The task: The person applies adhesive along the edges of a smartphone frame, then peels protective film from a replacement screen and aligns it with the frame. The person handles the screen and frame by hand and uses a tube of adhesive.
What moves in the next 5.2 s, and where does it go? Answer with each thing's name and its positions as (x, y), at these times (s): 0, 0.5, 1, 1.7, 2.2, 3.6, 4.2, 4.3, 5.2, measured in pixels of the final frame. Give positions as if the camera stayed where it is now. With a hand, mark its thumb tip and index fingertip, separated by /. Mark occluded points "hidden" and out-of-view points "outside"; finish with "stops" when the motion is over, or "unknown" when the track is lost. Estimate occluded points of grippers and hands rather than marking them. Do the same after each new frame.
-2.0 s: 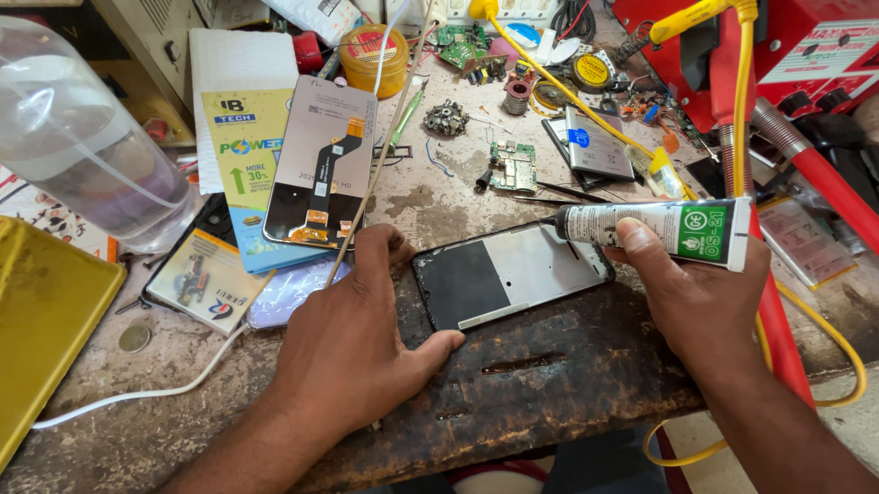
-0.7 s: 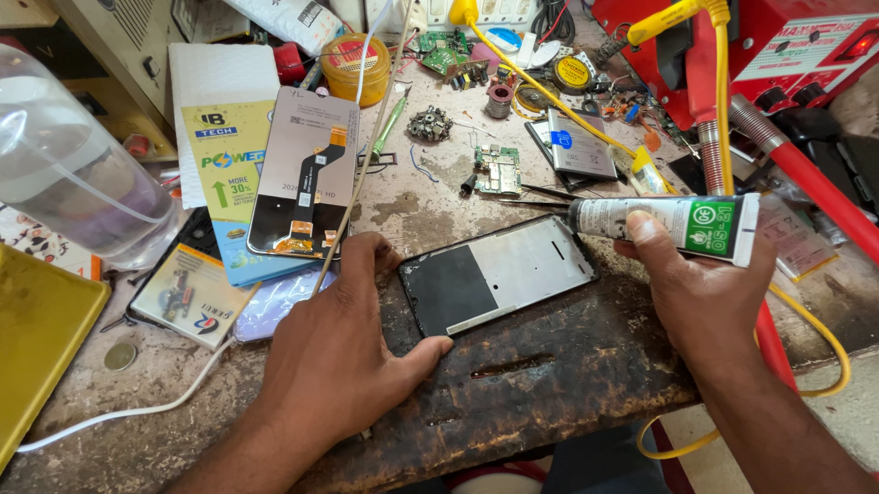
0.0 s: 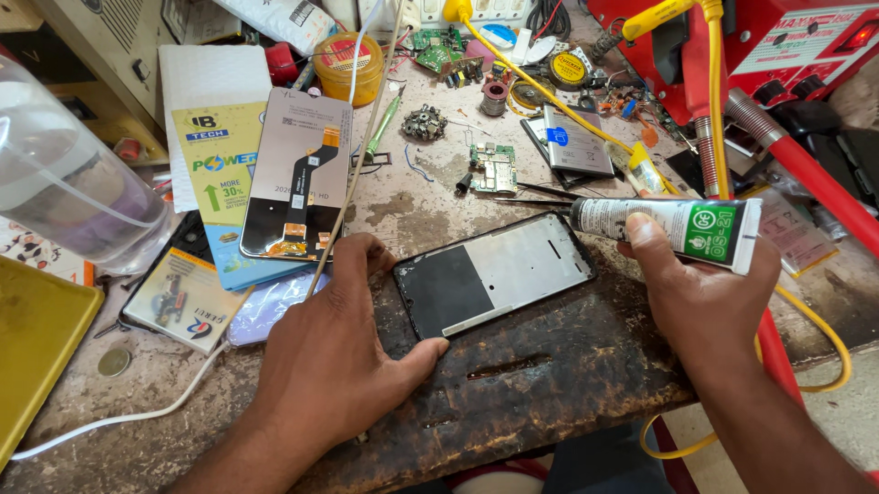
green and white adhesive tube: (668, 228) (665, 232) (668, 233) (659, 221) (662, 223) (609, 247) stops
left hand: (443, 345)/(376, 243) (437, 349)/(379, 253) (434, 355)/(383, 271) (439, 355)/(382, 261) (447, 361)/(377, 266) (449, 368)/(374, 271) stops
right hand: (640, 221)/(651, 213) (637, 226)/(653, 221) (640, 228)/(656, 220) (640, 212)/(644, 199) (646, 214)/(654, 204) (583, 251)/(592, 236) stops

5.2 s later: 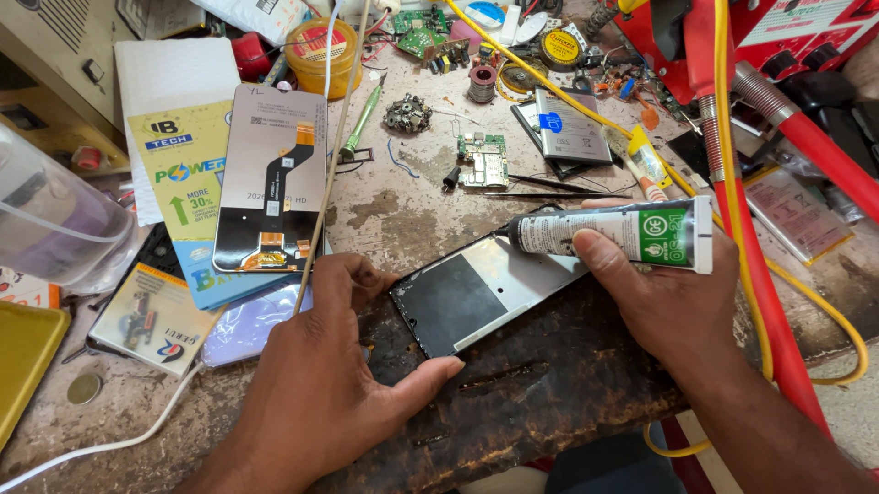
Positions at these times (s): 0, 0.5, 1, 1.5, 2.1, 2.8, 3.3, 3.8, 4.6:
green and white adhesive tube: (614, 233) (619, 232) (637, 223) (637, 225) (638, 223) (657, 218) (664, 218) (666, 221) (681, 223)
right hand: (586, 238)/(595, 224) (591, 233)/(600, 220) (610, 224)/(619, 214) (610, 226)/(620, 217) (613, 223)/(622, 215) (633, 213)/(654, 211) (636, 212)/(654, 211) (637, 216)/(652, 210) (652, 215)/(672, 209)

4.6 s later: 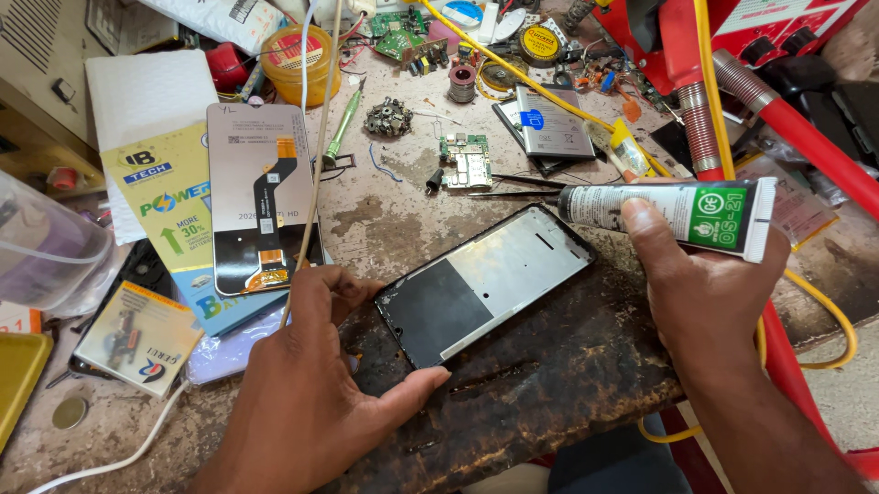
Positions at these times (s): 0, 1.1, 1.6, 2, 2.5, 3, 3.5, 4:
green and white adhesive tube: (668, 213) (666, 217) (666, 225) (674, 243) (685, 255) (701, 270) (712, 286) (718, 289)
black and silver smartphone frame: (482, 287) (470, 284) (467, 284) (464, 284) (466, 284) (464, 283) (457, 282) (458, 280)
left hand: (436, 373)/(345, 282) (424, 370)/(324, 274) (421, 370)/(325, 279) (416, 367)/(328, 275) (422, 362)/(329, 273) (413, 367)/(331, 269) (407, 362)/(314, 292) (401, 376)/(324, 270)
right hand: (638, 206)/(658, 199) (635, 213)/(652, 203) (636, 222)/(652, 216) (642, 235)/(660, 218) (652, 248)/(670, 234) (671, 267)/(690, 258) (677, 279)/(696, 273) (687, 284)/(704, 276)

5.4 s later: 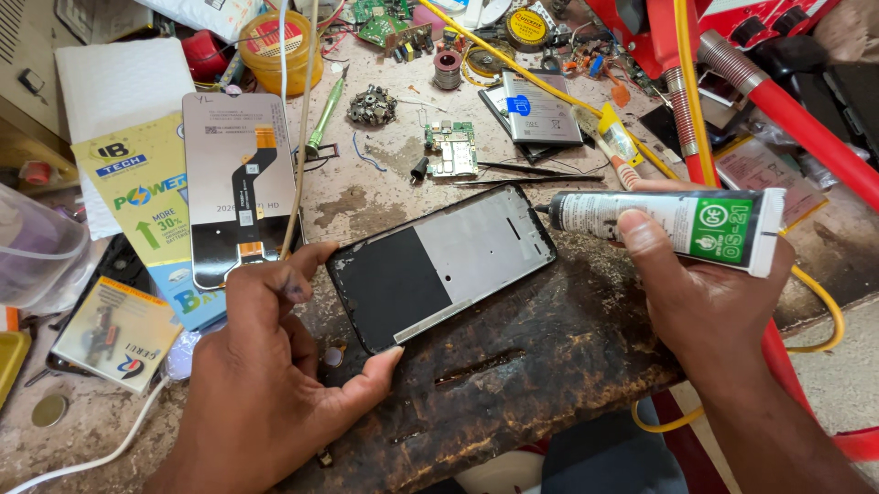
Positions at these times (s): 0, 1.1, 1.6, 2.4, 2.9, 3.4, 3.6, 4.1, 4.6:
green and white adhesive tube: (668, 222) (691, 257) (700, 271) (626, 262) (549, 277) (582, 282) (684, 251) (637, 275) (669, 234)
black and silver smartphone frame: (441, 266) (441, 265) (440, 266) (470, 256) (477, 266) (481, 267) (480, 254) (479, 281) (498, 296)
left hand: (383, 356)/(300, 275) (386, 349)/(292, 278) (381, 353)/(288, 286) (420, 348)/(336, 253) (420, 348)/(348, 251) (413, 345)/(352, 244) (421, 341)/(367, 239) (504, 376)/(378, 274) (466, 392)/(390, 273)
right hand: (636, 217)/(646, 185) (661, 247)/(671, 228) (670, 262)/(683, 234) (618, 264)/(610, 227) (527, 286)/(521, 260) (570, 282)/(559, 256) (691, 243)/(658, 223) (674, 264)/(637, 243) (692, 224)/(660, 210)

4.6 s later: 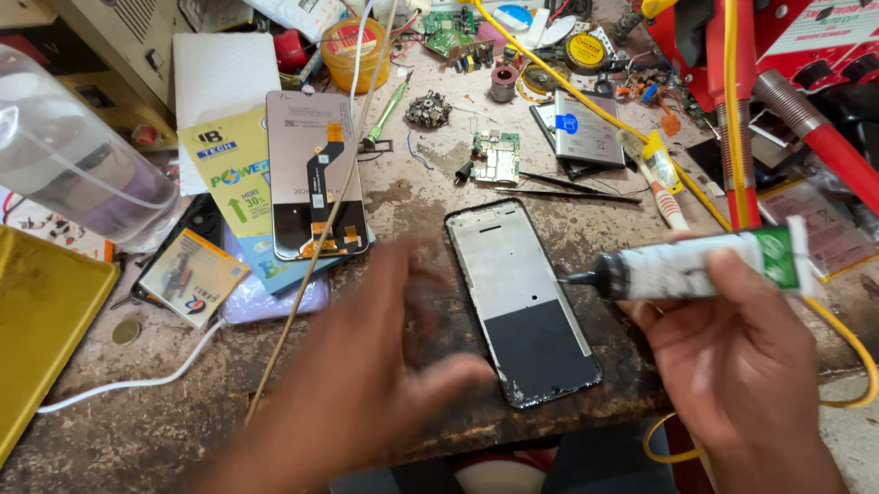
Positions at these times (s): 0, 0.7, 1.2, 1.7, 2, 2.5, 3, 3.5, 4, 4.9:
green and white adhesive tube: (703, 266) (758, 378) (763, 322) (573, 289) (568, 285) (578, 283) (582, 285) (591, 288) (604, 287) (637, 285)
black and silver smartphone frame: (522, 302) (522, 302) (537, 274) (542, 277) stops
left hand: (479, 387)/(423, 265) (446, 296)/(556, 152) (525, 362)/(445, 171) (487, 360)/(412, 183) (487, 359)/(410, 183) (494, 354)/(411, 181) (497, 347)/(413, 183) (493, 345)/(417, 190) (493, 345)/(420, 192) (489, 343)/(423, 197)
right hand: (729, 260)/(697, 242) (814, 373)/(783, 342) (776, 320)/(743, 297) (553, 295)/(569, 253) (549, 290)/(565, 249) (559, 286)/(574, 245) (566, 286)/(578, 247) (576, 286)/(590, 252) (589, 286)/(602, 251) (621, 281)/(639, 251)

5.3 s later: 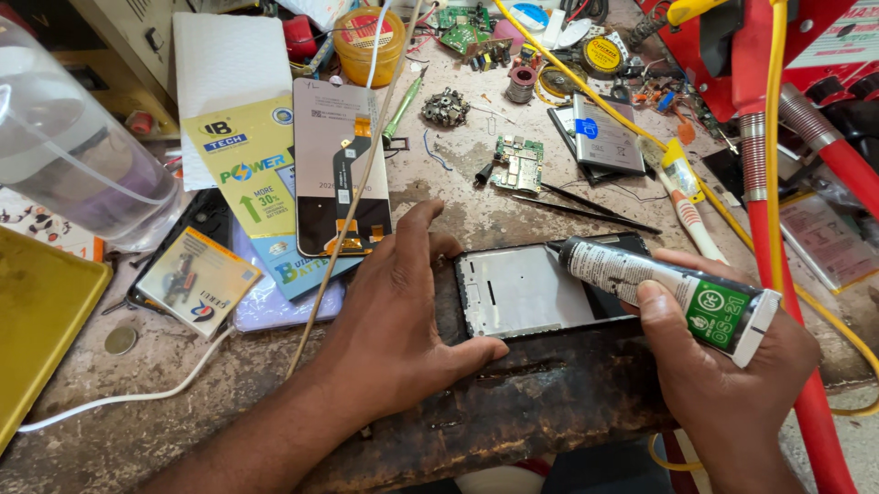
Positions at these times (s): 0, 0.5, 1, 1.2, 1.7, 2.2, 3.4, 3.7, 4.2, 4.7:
green and white adhesive tube: (668, 291) (679, 294) (694, 294) (701, 293) (723, 293) (731, 294) (751, 296) (753, 297) (767, 310) (768, 312)
left hand: (495, 350)/(431, 199) (495, 351)/(428, 201) (490, 350)/(424, 200) (490, 352)/(426, 200) (488, 353)/(424, 207) (488, 356)/(425, 204) (482, 356)/(433, 214) stops
right hand: (652, 289)/(666, 260) (663, 289)/(677, 263) (679, 288)/(695, 261) (685, 288)/(703, 261) (708, 287)/(725, 262) (714, 283)/(733, 255) (732, 284)/(748, 263) (733, 287)/(748, 262) (743, 292)/(759, 271) (743, 295)/(759, 273)

